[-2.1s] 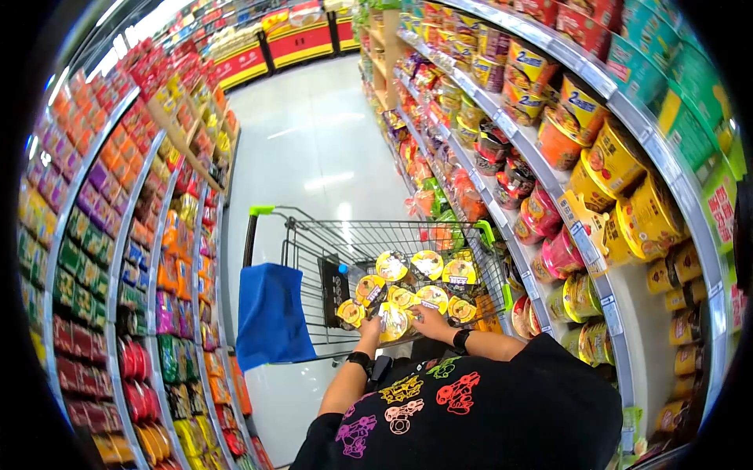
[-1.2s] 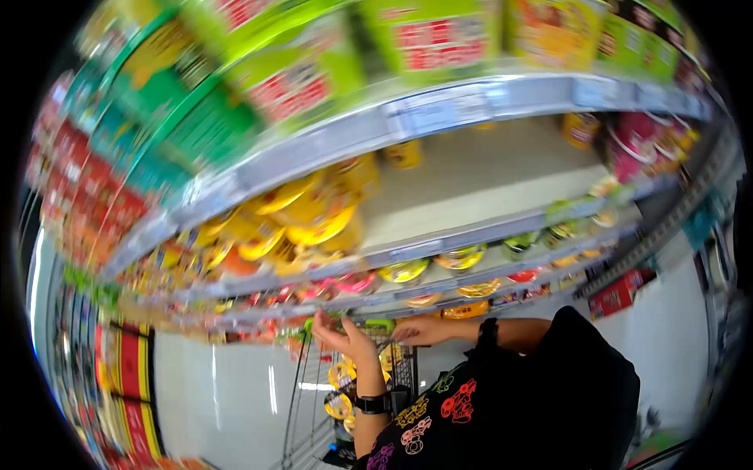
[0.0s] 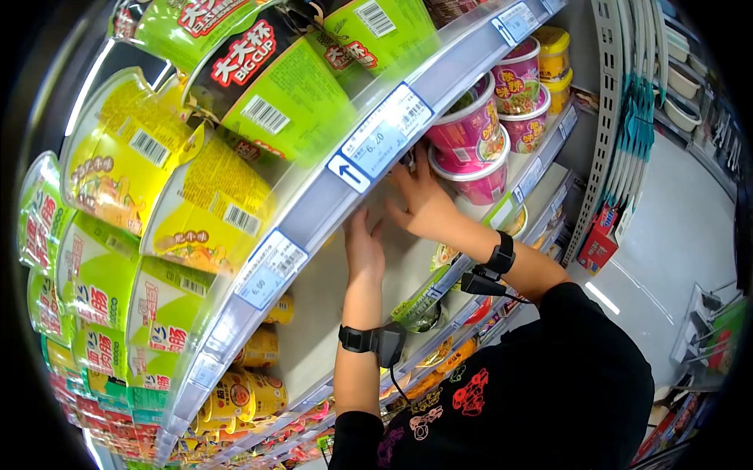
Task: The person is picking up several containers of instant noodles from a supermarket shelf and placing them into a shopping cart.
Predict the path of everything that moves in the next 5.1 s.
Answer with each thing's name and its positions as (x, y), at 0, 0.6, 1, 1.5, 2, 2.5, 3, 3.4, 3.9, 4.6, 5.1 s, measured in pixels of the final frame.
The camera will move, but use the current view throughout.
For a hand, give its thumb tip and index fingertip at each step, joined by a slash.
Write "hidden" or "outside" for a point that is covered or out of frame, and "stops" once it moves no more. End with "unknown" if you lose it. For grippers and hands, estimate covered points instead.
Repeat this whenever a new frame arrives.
yellow Big Cup noodle cup: (404, 157) hidden hidden hidden hidden hidden (383, 226) (392, 245) (433, 238) (399, 315) (350, 363)
left hand: (359, 207)/(350, 195) (340, 211)/(347, 199) (330, 220)/(342, 206) (328, 220)/(339, 207) (327, 221)/(335, 208) (325, 221)/(335, 205) (334, 227)/(318, 217) (388, 274)/(337, 247) (435, 325)/(346, 295) (349, 412)/(306, 353) (277, 421)/(272, 372)
right hand: (392, 204)/(387, 152) (391, 203)/(395, 155) (393, 201)/(401, 150) (398, 199)/(403, 155) (396, 192)/(408, 152) (385, 218)/(390, 188) (389, 223)/(386, 166) (389, 231)/(389, 187) (420, 239)/(405, 215) (399, 284)/(369, 274) (328, 327)/(317, 367)

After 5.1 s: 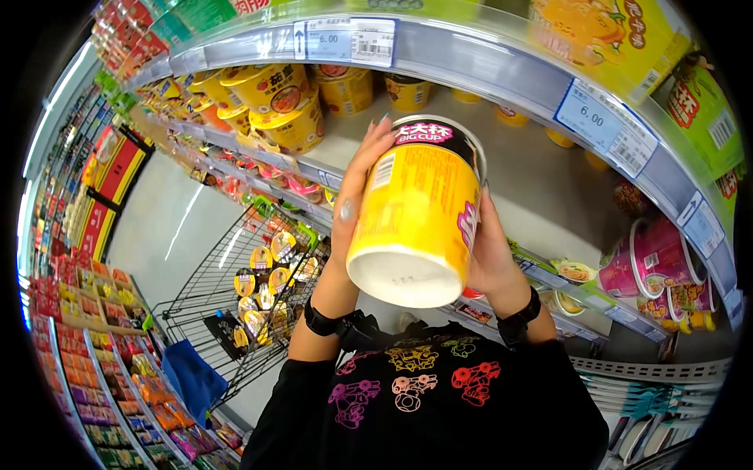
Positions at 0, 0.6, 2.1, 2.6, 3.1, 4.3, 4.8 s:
yellow Big Cup noodle cup: (416, 211) (421, 213) (335, 230) (254, 241) (244, 250) (275, 291) (270, 287)
left hand: (345, 192)/(395, 138) (358, 179)/(379, 136) (300, 267)/(254, 217) (183, 260)/(188, 231) (203, 266)/(206, 252) (258, 297)/(266, 298) (248, 292)/(253, 292)
right hand: (484, 185)/(420, 188) (465, 184)/(413, 189) (345, 186)/(354, 195) (232, 232)/(248, 208) (235, 271)/(232, 236) (263, 295)/(264, 268) (265, 293)/(260, 268)

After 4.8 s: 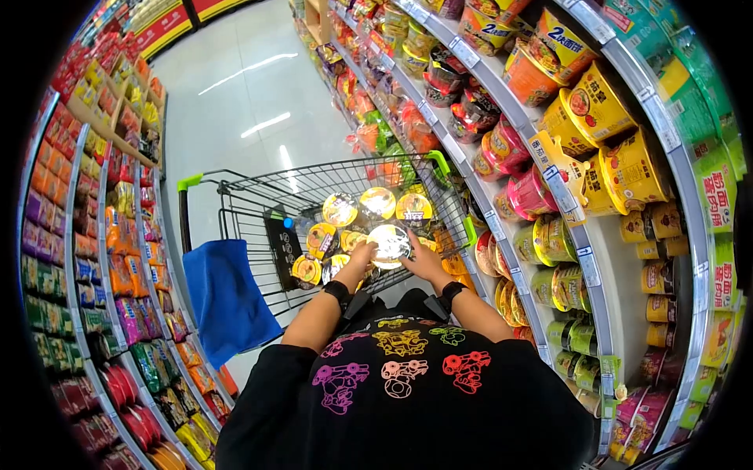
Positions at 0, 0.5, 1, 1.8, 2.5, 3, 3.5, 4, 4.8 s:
yellow Big Cup noodle cup: (387, 246) (384, 243) (379, 242) (377, 198) stops
pink noodle bowl: (651, 407) (651, 407) (651, 407) (651, 407) (651, 407) (645, 412) (642, 413) (644, 416) (612, 434)
left hand: (376, 244)/(375, 243) (372, 239)/(357, 239) (372, 245)/(356, 241) (564, 356)/(582, 334) (621, 432)/(642, 413) (643, 417)/(660, 399) (641, 419)/(659, 400) (632, 429)/(651, 410) (597, 467)/(616, 447)
right hand: (401, 260)/(409, 230) (402, 259)/(412, 231) (405, 258)/(417, 231) (546, 357)/(562, 344) (594, 443)/(605, 443) (636, 424)/(644, 433) (642, 419)/(650, 428) (638, 433)/(648, 436) (610, 465)/(626, 444)

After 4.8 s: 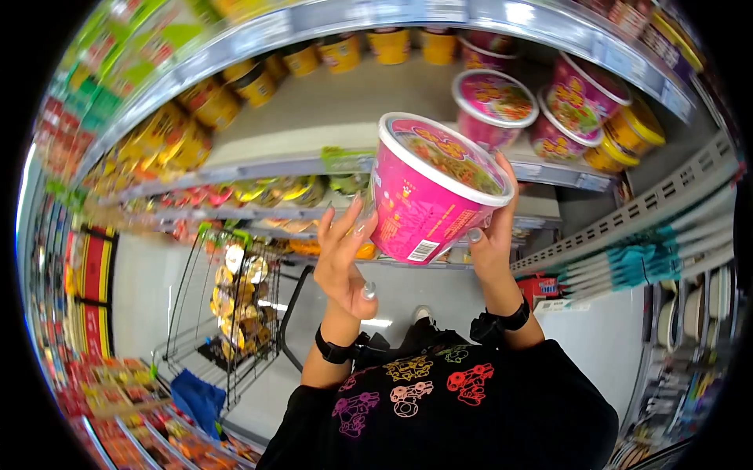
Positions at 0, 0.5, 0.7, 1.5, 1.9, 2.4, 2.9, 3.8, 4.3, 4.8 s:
pink noodle bowl: (438, 190) (227, 333) (208, 390) (213, 438) (210, 409) (211, 356) (207, 305) (169, 311) (174, 310) (210, 325)
left hand: (372, 284)/(361, 221) (205, 424)/(202, 365) (192, 455)/(185, 405) outside/(176, 437) (174, 447)/(171, 403) (165, 383)/(167, 345) (178, 327)/(172, 308) (160, 325)/(142, 316) (168, 321)/(159, 321) (211, 332)/(217, 337)
right hand: (472, 233)/(504, 154) (260, 311)/(256, 293) (226, 365)/(222, 366) (240, 436)/(229, 426) (239, 410)/(227, 398) (240, 353)/(233, 347) (211, 269)/(208, 282) (175, 297)/(175, 302) (171, 304)/(172, 302) (189, 316)/(194, 313)

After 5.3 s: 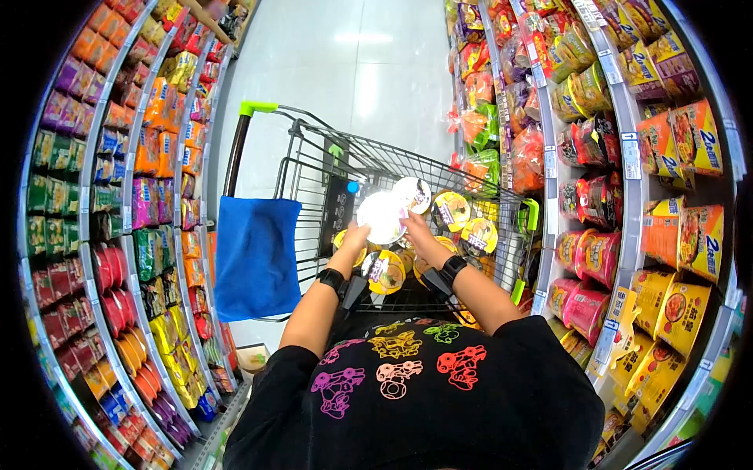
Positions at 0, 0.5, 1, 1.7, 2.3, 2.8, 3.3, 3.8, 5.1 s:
left hand: (371, 224)/(364, 219) (329, 353)/(367, 279) unknown
right hand: (400, 217)/(401, 207) (397, 241)/(399, 230) (412, 320)/(409, 312) (459, 442)/(461, 436) outside outside outside outside outside

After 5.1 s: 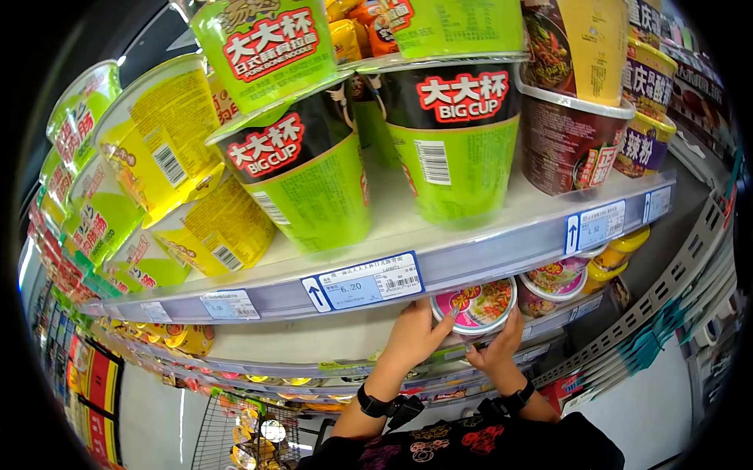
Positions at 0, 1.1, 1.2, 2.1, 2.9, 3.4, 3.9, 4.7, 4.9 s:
pink noodle bowl: (474, 305) (497, 307) (497, 308) (454, 447) outside outside (283, 439) (255, 435) (236, 453)
left hand: (453, 316)/(432, 286) (473, 338)/(446, 294) (472, 341)/(441, 295) outside outside outside (228, 460)/(231, 439) outside/(194, 448) outside/(183, 462)
right hand: (465, 346)/(511, 309) (504, 362)/(529, 328) (509, 363)/(528, 329) outside/(529, 464) outside outside (294, 428)/(295, 440) (266, 420)/(259, 428) (248, 442)/(244, 450)

